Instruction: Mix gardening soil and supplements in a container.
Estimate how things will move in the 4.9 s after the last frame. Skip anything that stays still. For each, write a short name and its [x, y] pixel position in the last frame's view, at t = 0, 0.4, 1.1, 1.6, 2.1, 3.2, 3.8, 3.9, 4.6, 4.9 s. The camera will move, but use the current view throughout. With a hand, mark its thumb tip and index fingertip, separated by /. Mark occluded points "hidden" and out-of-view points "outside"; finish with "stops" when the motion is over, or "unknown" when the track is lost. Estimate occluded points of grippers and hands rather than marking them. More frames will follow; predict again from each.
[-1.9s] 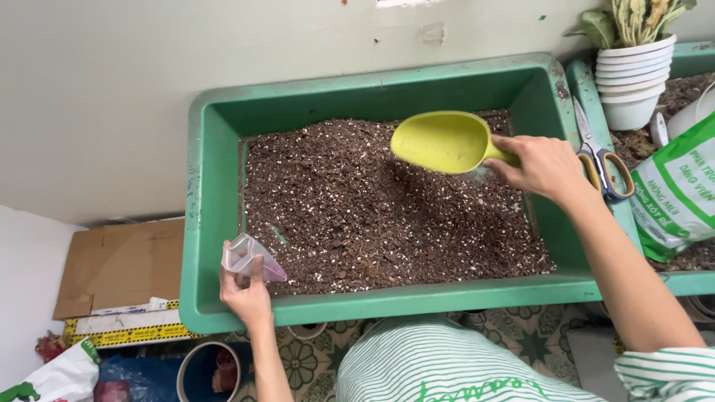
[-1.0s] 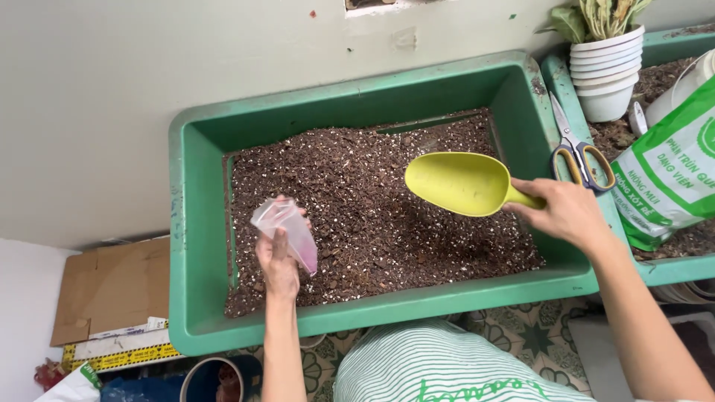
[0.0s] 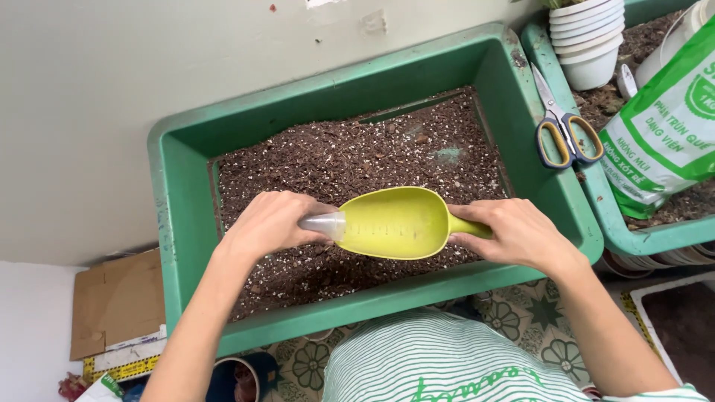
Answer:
lime-green plastic scoop: [408, 223] [402, 224] [396, 225] stops
left hand: [323, 242]/[337, 210] [322, 244]/[332, 211] [315, 240]/[326, 217] [311, 237]/[323, 216] [306, 232]/[316, 216] [308, 236]/[316, 219] [304, 235]/[314, 218] stops
right hand: [452, 239]/[445, 206] [446, 241]/[442, 207] [439, 242]/[435, 207] stops

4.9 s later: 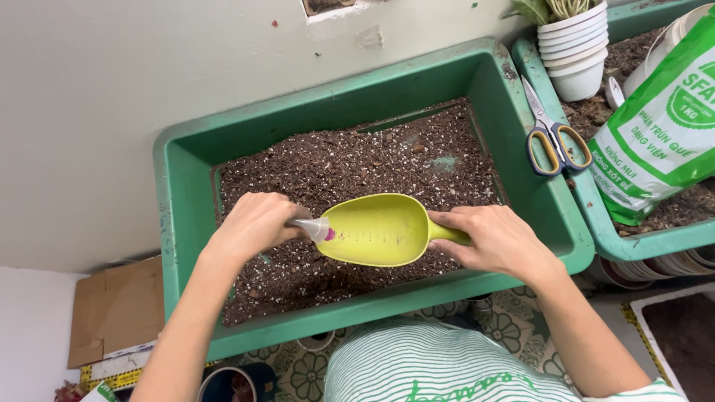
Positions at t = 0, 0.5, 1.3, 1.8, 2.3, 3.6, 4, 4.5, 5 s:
lime-green plastic scoop: [389, 230] [389, 230] [390, 228] [388, 227] [404, 195] [458, 152] [466, 167] [460, 189] [418, 222]
small clear zip bag of purple granules: [308, 227] [306, 227] [296, 226] [272, 264] [260, 287] [264, 290] [255, 290] [228, 301] [259, 281]
left hand: [299, 238]/[308, 220] [297, 237]/[305, 219] [299, 239]/[300, 218] [276, 261]/[269, 244] [258, 291]/[247, 275] [261, 294]/[250, 279] [261, 284]/[245, 276] [220, 301]/[211, 274] [255, 278]/[266, 250]
right hand: [432, 248]/[427, 212] [432, 248]/[426, 212] [433, 247]/[433, 214] [429, 244]/[428, 213] [439, 215]/[441, 186] [493, 177]/[501, 149] [505, 189]/[509, 159] [501, 203]/[492, 173] [462, 234]/[460, 205]

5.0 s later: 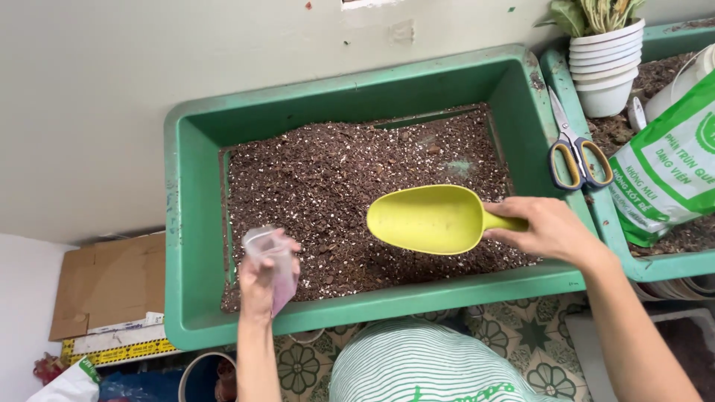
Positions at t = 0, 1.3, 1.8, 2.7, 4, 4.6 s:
lime-green plastic scoop: [440, 220] [420, 234] stops
small clear zip bag of purple granules: [274, 266] [331, 223] [337, 226] [336, 224] stops
left hand: [271, 262]/[282, 235] [325, 235]/[328, 217] [336, 246]/[334, 221] [336, 246]/[335, 220] [332, 240]/[333, 216] [331, 241]/[330, 216]
right hand: [486, 235]/[485, 206] [466, 255]/[459, 218] stops

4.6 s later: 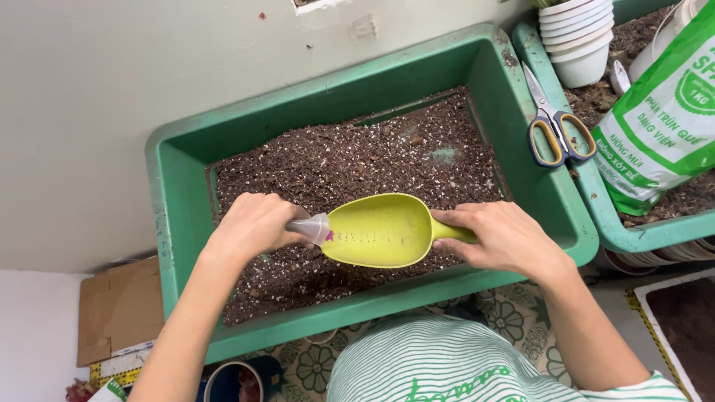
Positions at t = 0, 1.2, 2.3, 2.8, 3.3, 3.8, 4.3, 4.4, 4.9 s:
lime-green plastic scoop: [392, 230] [392, 228] [388, 232] [348, 238] [379, 230] [434, 223] [509, 216] [519, 221] [495, 228]
small clear zip bag of purple granules: [309, 228] [301, 227] [245, 279] [228, 321] [226, 322] [238, 309] [253, 299] [261, 290] [369, 217]
left hand: [309, 248]/[307, 223] [301, 243]/[304, 218] [254, 274]/[241, 265] [239, 311]/[220, 299] [239, 312]/[220, 299] [249, 300]/[232, 287] [263, 292]/[244, 279] [272, 285]/[255, 274] [386, 210]/[367, 200]
right hand: [438, 249]/[430, 212] [439, 245]/[429, 209] [428, 243]/[426, 214] [390, 244]/[376, 211] [419, 241]/[417, 208] [477, 235]/[467, 196] [560, 223]/[529, 192] [565, 211]/[547, 202] [543, 228]/[513, 206]

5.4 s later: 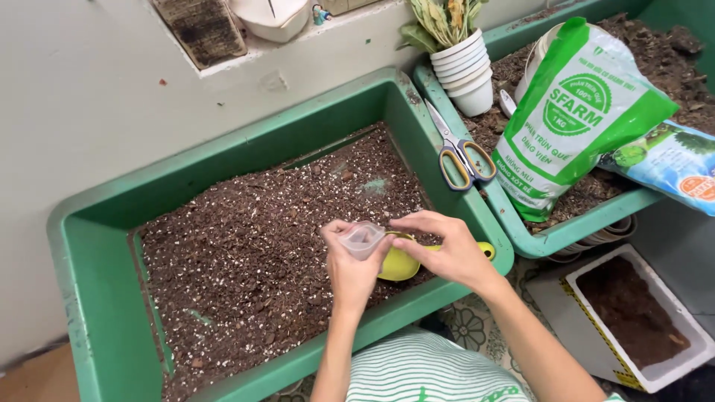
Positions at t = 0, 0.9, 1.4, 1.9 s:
small clear zip bag of purple granules: [362, 241] [405, 243] stops
left hand: [392, 237]/[349, 226] [402, 233]/[399, 224] [401, 231]/[399, 224] [398, 233]/[397, 229]
right hand: [398, 244]/[394, 222] [415, 229]/[419, 222] [411, 232]/[414, 223] [410, 235]/[410, 226]

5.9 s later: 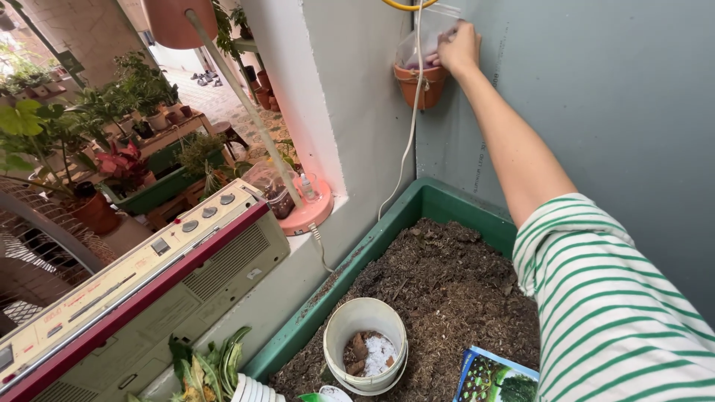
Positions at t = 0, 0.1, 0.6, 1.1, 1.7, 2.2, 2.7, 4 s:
right hand: [441, 29]/[444, 34] [441, 41]/[446, 40] [444, 48]/[457, 43] outside/[403, 373] outside outside outside outside

